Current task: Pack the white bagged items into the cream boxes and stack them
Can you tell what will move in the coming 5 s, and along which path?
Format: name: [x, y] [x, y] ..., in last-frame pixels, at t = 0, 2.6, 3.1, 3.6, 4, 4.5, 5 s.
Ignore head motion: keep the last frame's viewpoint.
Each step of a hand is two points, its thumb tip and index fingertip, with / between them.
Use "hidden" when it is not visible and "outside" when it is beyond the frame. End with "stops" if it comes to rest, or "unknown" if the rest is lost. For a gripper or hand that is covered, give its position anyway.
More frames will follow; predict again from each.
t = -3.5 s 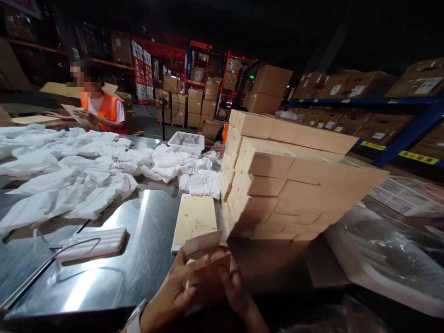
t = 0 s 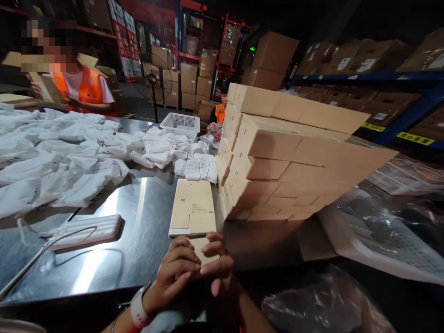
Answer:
cream cardboard box: [201, 257] [278, 109] stops
cream cardboard box: [193, 206] [199, 280] [188, 276] [191, 293] [194, 297] [196, 289] [193, 286]
right hand: [212, 297]/[201, 275] [211, 247]/[208, 238] [203, 248]/[200, 232] [186, 255]/[176, 256] [189, 252]/[179, 259] [260, 238]/[250, 239] [260, 283]/[260, 273]

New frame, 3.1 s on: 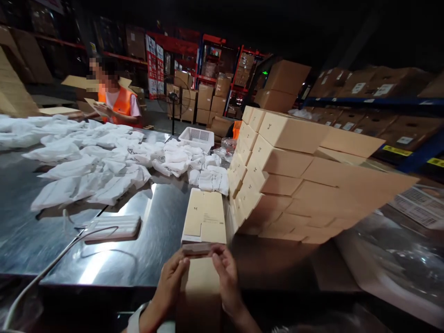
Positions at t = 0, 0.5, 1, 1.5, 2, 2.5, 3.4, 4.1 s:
cream cardboard box: [200, 282] [203, 300] [205, 305] [206, 299] [201, 298] [199, 301] [202, 309] [201, 306]
left hand: [190, 257]/[192, 258] [201, 272]/[205, 256] [200, 276]/[204, 261] [194, 268]/[197, 268] [197, 291]/[196, 279] [194, 289]/[193, 276] [195, 285]/[187, 272] [200, 288]/[205, 285]
right hand: [215, 256]/[213, 240] [201, 259]/[191, 260] [204, 257]/[193, 263] [272, 253]/[261, 254] [271, 304]/[271, 294] [241, 262]/[235, 273] [216, 301]/[217, 259] [214, 300]/[210, 277]

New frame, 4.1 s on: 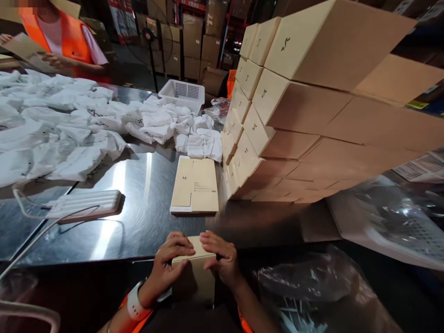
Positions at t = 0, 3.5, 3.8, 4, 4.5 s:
cream cardboard box: [195, 185] [204, 236] [203, 229] [201, 234] [214, 270]
white bagged item: [204, 146] [206, 230] hidden hidden hidden
left hand: [190, 258]/[196, 255] [193, 247]/[175, 209] [189, 252]/[192, 219] [184, 228]/[184, 209] [208, 246]/[212, 221]
right hand: [204, 269]/[200, 247] [224, 253]/[220, 219] [216, 240]/[206, 222] [214, 229]/[221, 206] [209, 239]/[197, 230]

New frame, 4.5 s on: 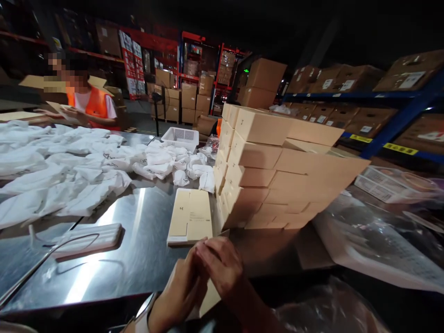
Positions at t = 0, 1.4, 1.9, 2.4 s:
cream cardboard box: [208, 294] [197, 257] [195, 258] [200, 262]
left hand: [202, 266]/[206, 242] [178, 248]/[176, 235] [185, 253]/[185, 259] [194, 299]/[197, 258]
right hand: [202, 252]/[193, 243] [312, 279]/[316, 290] [207, 250]/[208, 222] unknown

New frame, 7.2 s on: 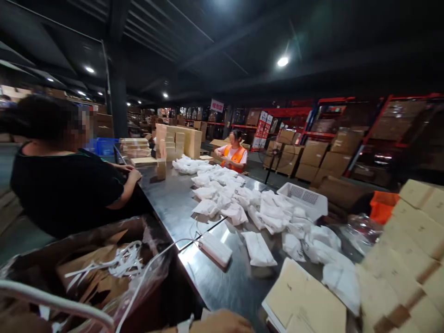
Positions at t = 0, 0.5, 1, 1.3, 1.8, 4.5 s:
cream cardboard box: [212, 325] outside outside outside outside outside

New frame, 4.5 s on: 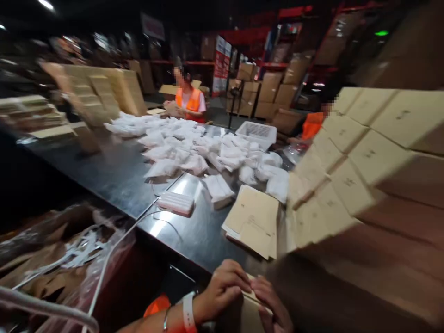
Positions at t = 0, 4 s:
cream cardboard box: [254, 220] [246, 269]
white bagged item: [218, 189] [245, 256]
left hand: [243, 292]/[256, 297] [223, 276]/[219, 233]
right hand: [265, 310]/[254, 298] [268, 292]/[276, 258]

